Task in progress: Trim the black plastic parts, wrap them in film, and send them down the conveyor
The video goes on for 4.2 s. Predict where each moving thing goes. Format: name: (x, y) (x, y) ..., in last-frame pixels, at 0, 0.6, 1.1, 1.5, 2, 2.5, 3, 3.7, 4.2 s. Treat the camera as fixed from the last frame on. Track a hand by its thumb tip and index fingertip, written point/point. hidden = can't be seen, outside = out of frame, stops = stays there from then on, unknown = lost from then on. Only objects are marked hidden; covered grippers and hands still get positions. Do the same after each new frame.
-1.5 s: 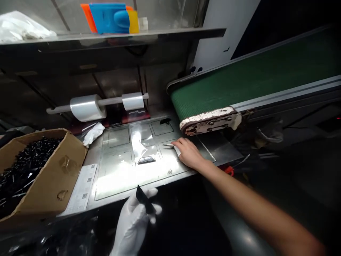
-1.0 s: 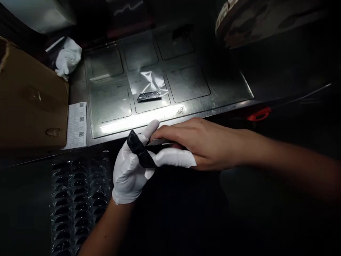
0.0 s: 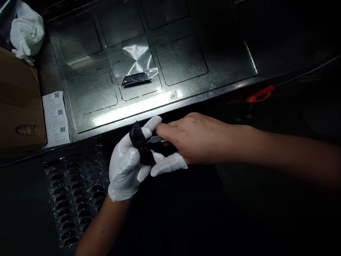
black plastic part: (142, 144) (148, 140) (169, 139) (167, 142) (158, 141) (155, 139) (153, 134) (148, 129) (147, 129)
beige utility knife: (159, 140) (168, 143) (191, 118) (180, 121) (174, 115) (168, 130) (167, 132) (171, 134) (171, 135)
left hand: (136, 147)/(151, 131) (146, 141)/(157, 125) (172, 141)/(177, 129) (172, 144)/(172, 132) (159, 142)/(167, 130) (161, 139)/(159, 125) (157, 135)/(157, 124) (151, 130)/(151, 121) (148, 129)/(148, 120)
right hand: (154, 164)/(156, 138) (162, 165)/(174, 146) (193, 121)/(175, 115) (188, 120)/(174, 120) (193, 122)/(173, 118) (192, 132)/(172, 129) (189, 133)/(172, 130) (185, 136)/(173, 132) (185, 136)/(175, 134)

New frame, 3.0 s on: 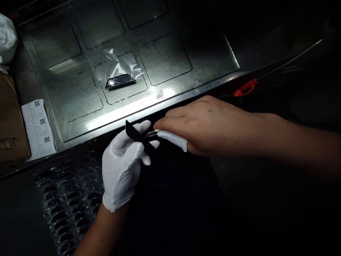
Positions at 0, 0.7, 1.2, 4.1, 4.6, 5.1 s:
black plastic part: (139, 137) (134, 132) (132, 132) hidden hidden hidden
beige utility knife: (153, 133) (157, 136) (157, 136) (196, 28) stops
red air blow gun: (245, 87) (245, 87) (245, 87) (223, 145) (214, 152) (251, 123)
left hand: (143, 137)/(144, 126) (137, 133)/(137, 123) (134, 132)/(134, 123) unknown
right hand: (176, 132)/(160, 131) (173, 136)/(162, 132) (173, 136)/(164, 134) (234, 159)/(233, 154) (211, 159)/(210, 154) (239, 126)/(237, 122)

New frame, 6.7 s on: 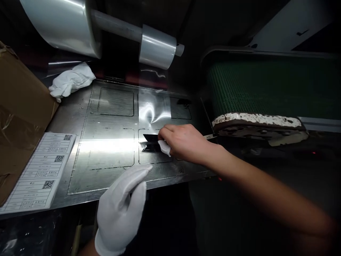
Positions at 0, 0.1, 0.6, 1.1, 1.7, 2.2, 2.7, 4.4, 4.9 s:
film-wrapped black plastic part: (152, 148) (152, 148) (152, 148) (152, 148) (152, 148) (153, 147) (147, 172) outside hidden
beige utility knife: (209, 137) (209, 137) (209, 137) (203, 145) (161, 138) (197, 141) stops
left hand: (143, 181)/(149, 168) (143, 184)/(150, 170) (139, 187)/(151, 176) (129, 173)/(132, 159) (143, 145)/(143, 143) (150, 149)/(148, 143) (150, 164)/(155, 162) outside (163, 155)/(166, 148)
right hand: (173, 141)/(165, 137) (171, 139)/(164, 136) (188, 149)/(185, 144) (212, 150)/(198, 139) (174, 141)/(158, 136) (216, 157)/(201, 140) (217, 161)/(210, 151) (137, 210)/(133, 204) (155, 203)/(150, 197)

